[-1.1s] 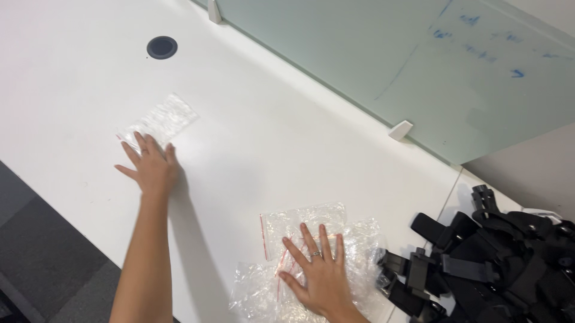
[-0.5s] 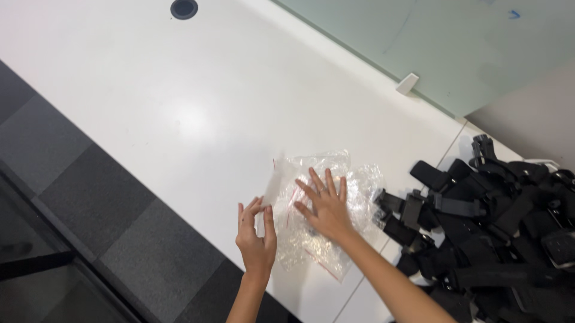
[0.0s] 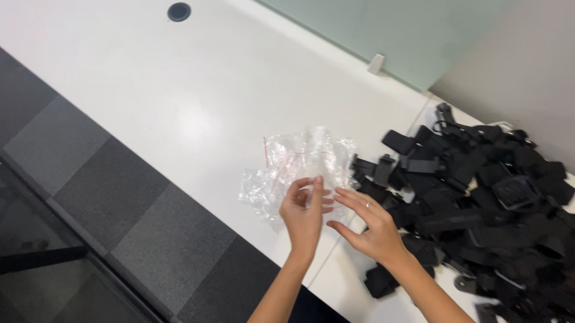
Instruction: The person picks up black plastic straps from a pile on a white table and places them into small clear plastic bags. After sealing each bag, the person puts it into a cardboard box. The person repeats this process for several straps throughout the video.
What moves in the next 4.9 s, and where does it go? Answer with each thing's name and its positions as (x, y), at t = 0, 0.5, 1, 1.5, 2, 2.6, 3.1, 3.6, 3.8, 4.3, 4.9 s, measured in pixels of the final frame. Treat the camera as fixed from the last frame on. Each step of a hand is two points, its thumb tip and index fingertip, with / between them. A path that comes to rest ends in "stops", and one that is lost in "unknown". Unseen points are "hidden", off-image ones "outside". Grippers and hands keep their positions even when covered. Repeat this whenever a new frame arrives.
small clear zip bag: (316, 160) (448, 230) (463, 297) outside outside outside outside outside outside outside outside
left hand: (320, 182)/(319, 182) (451, 281)/(435, 258) (454, 319)/(453, 316) outside outside outside outside outside outside outside outside
right hand: (336, 217)/(338, 195) (445, 278)/(447, 267) outside/(450, 322) outside outside outside outside outside outside outside outside

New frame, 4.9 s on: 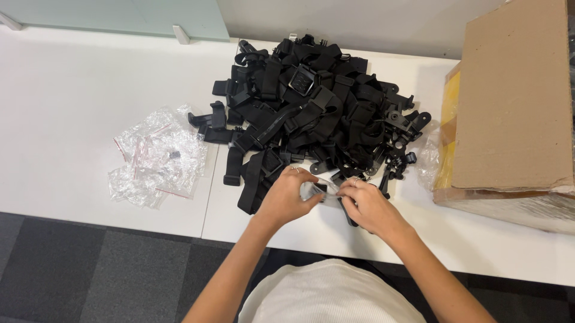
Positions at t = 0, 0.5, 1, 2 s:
small clear zip bag: (321, 191) (315, 193) (308, 190) (324, 189)
black plastic mount clip: (320, 190) (314, 194) (308, 191) (323, 193)
left hand: (318, 195)/(314, 183) (303, 190)/(300, 181) (299, 187)/(288, 178) (317, 189)/(315, 184)
right hand: (345, 196)/(339, 193) (336, 196)/(332, 189) (328, 193)/(327, 189) (341, 192)/(337, 186)

